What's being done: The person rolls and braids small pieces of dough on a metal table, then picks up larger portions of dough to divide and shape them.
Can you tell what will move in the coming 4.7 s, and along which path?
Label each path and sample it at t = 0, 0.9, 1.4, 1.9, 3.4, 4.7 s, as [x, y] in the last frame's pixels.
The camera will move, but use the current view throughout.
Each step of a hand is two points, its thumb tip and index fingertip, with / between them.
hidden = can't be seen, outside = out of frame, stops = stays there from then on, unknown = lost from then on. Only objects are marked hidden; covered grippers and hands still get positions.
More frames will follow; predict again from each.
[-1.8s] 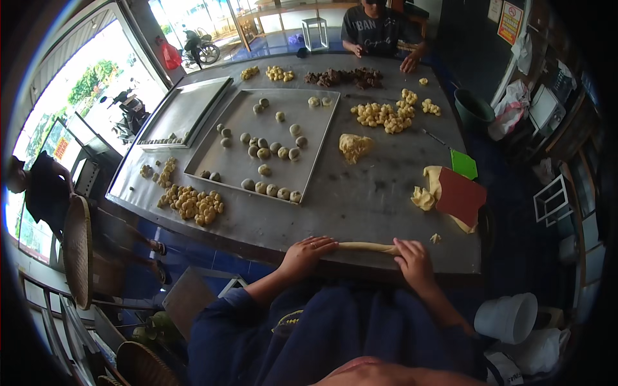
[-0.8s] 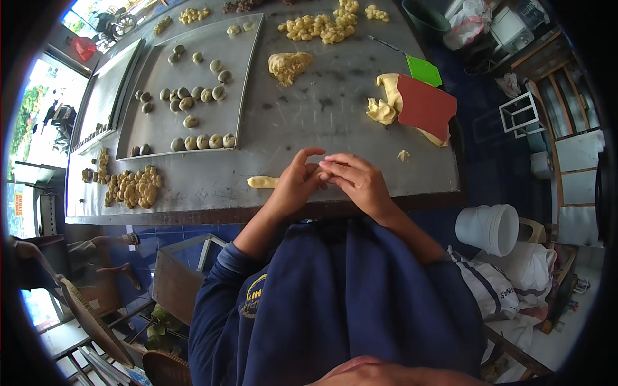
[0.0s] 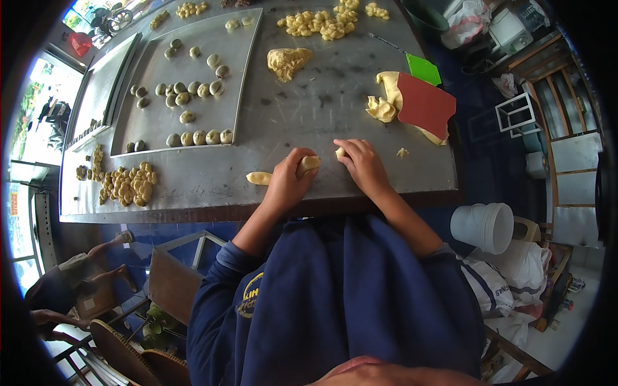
long dough rope: [288, 173] [285, 172] [283, 179] [287, 166] [296, 178] [304, 167]
left hand: [314, 170]/[310, 152] [309, 164]/[301, 154] [324, 176]/[324, 156] [302, 159]/[297, 152] [322, 179]/[326, 166] [311, 166]/[310, 159]
right hand: [340, 158]/[336, 140] [350, 160]/[349, 147] [325, 180]/[325, 169] [350, 165]/[350, 157] [326, 183]/[327, 171] [339, 181]/[336, 180]

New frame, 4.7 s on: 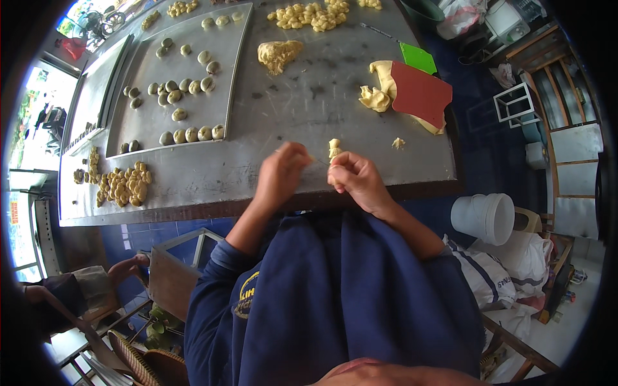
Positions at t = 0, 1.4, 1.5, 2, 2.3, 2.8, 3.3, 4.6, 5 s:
long dough rope: [297, 160] [287, 162] [293, 160] [300, 161] [288, 164] [284, 161] [279, 159] [302, 166] [320, 172]
left hand: [305, 159]/[303, 152] [295, 168]/[292, 155] [297, 165]/[297, 150] [307, 164]/[302, 151] [298, 164]/[290, 153] [320, 171]/[320, 157] [287, 163]/[280, 151] [310, 170]/[307, 157] [324, 174]/[326, 169]
right hand: [333, 173]/[329, 172] [344, 150]/[338, 134] [345, 150]/[339, 131] [332, 169]/[328, 166] [354, 152]/[352, 145] [320, 177]/[318, 166] [359, 158]/[359, 146] [348, 173]/[346, 158] [330, 178]/[329, 172]

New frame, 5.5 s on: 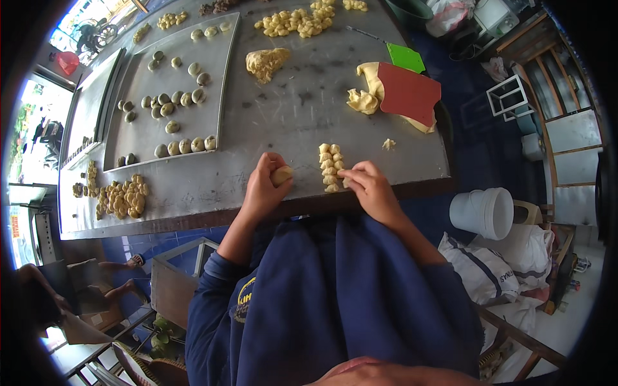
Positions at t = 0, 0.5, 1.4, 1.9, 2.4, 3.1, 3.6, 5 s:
long dough rope: [281, 175] hidden hidden [280, 165] [306, 171] [298, 168] hidden hidden
left hand: [290, 176]/[282, 163] [317, 180]/[319, 169] [308, 179]/[309, 162] [283, 169]/[281, 158] [304, 178]/[305, 160] [297, 176]/[300, 159] [322, 182]/[310, 155] [266, 170]/[266, 159]
right hand: [349, 182]/[346, 173] [318, 186]/[318, 174] [319, 179]/[311, 163] [344, 158]/[343, 150] [322, 174]/[319, 158] [356, 159]/[355, 150] [322, 186]/[319, 173] [386, 149]/[385, 142]

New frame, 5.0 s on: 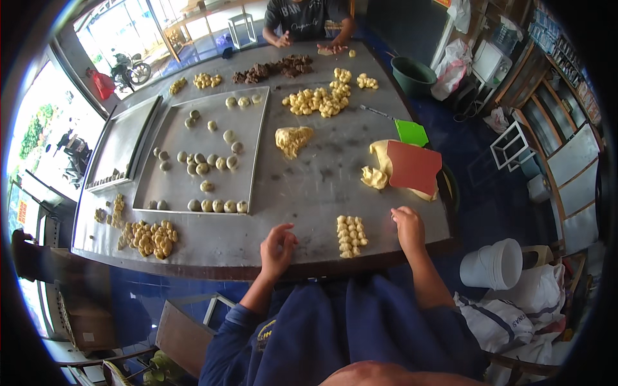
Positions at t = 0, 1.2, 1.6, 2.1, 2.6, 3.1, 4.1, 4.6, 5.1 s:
small dough piece: hidden hidden hidden hidden hidden [290, 240] [305, 214] [312, 201] [312, 201]
left hand: [290, 235]/[291, 225] [289, 232]/[292, 224] [287, 187]/[277, 146] [317, 187]/[330, 171] [336, 221]/[342, 210] [287, 240]/[291, 235] [270, 243]/[270, 239] [328, 224]/[332, 213] [336, 230]/[338, 224]
right hand: [396, 218]/[394, 212] [374, 217]/[372, 212] [347, 218]/[347, 214] [349, 220]/[347, 217] [349, 229]/[350, 226] [337, 211]/[339, 205] [326, 164]/[327, 163] [381, 219]/[382, 215] [351, 248]/[351, 244]

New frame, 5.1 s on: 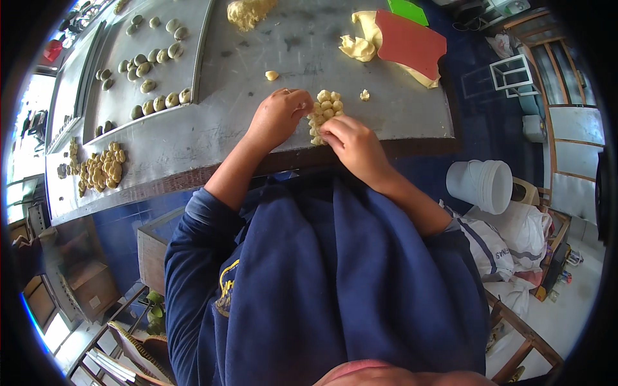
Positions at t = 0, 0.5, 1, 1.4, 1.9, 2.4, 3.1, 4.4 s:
small dough piece: hidden [287, 110] [273, 107] [269, 93] [266, 86] stops
small dough piece: hidden hidden hidden hidden [312, 116] [278, 110] hidden [286, 82]
left hand: [307, 112]/[309, 104] [285, 106]/[291, 101] [281, 108]/[284, 96] [276, 99]/[277, 90] [315, 123]/[315, 109] [282, 109]/[285, 108] [281, 111]/[286, 102] [224, 143]/[229, 135]
right hand: [326, 134]/[326, 129] [325, 142]/[324, 137] [337, 126]/[338, 120] [329, 115]/[333, 110] [365, 104]/[364, 97] [330, 104]/[329, 101] [341, 99]/[342, 95] [258, 28]/[259, 28]

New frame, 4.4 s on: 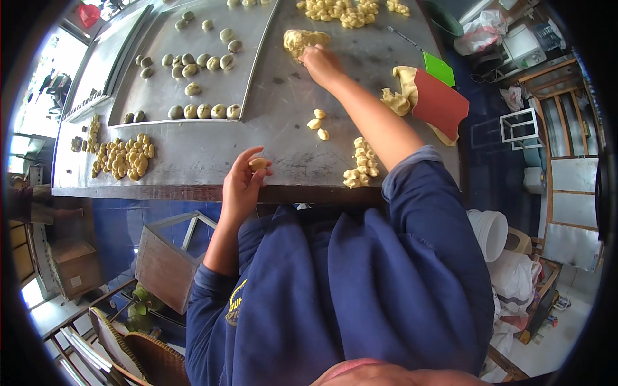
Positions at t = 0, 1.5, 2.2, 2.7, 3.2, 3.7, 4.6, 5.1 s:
small ragged dough scrap: hidden [395, 139] [388, 149] [388, 136] [358, 126] [358, 126] hidden hidden
small dough piece: [258, 164] [321, 132] [321, 132] [321, 132] [321, 132] [321, 132] hidden hidden
small dough piece: hidden [343, 153] [330, 154] [325, 138] [320, 123] [320, 123] hidden hidden
small dough piece: hidden hidden hidden hidden [341, 183] [319, 158] [299, 132] [288, 117]
small dough piece: hidden [359, 141] [359, 141] [359, 141] [359, 143] [379, 139] hidden hidden
left hand: [263, 166]/[268, 160] [346, 158]/[347, 151] [339, 154]/[344, 148] [324, 152]/[330, 141] [346, 188]/[347, 178] [323, 158]/[326, 155] [281, 142]/[280, 133] [355, 151]/[357, 146]
right hand: [303, 60]/[304, 60] [390, 142]/[391, 135] [390, 144]/[382, 138] [384, 133]/[378, 129] [358, 147]/[358, 136] [380, 137]/[373, 133] [356, 118]/[354, 102] [374, 155]/[376, 147]

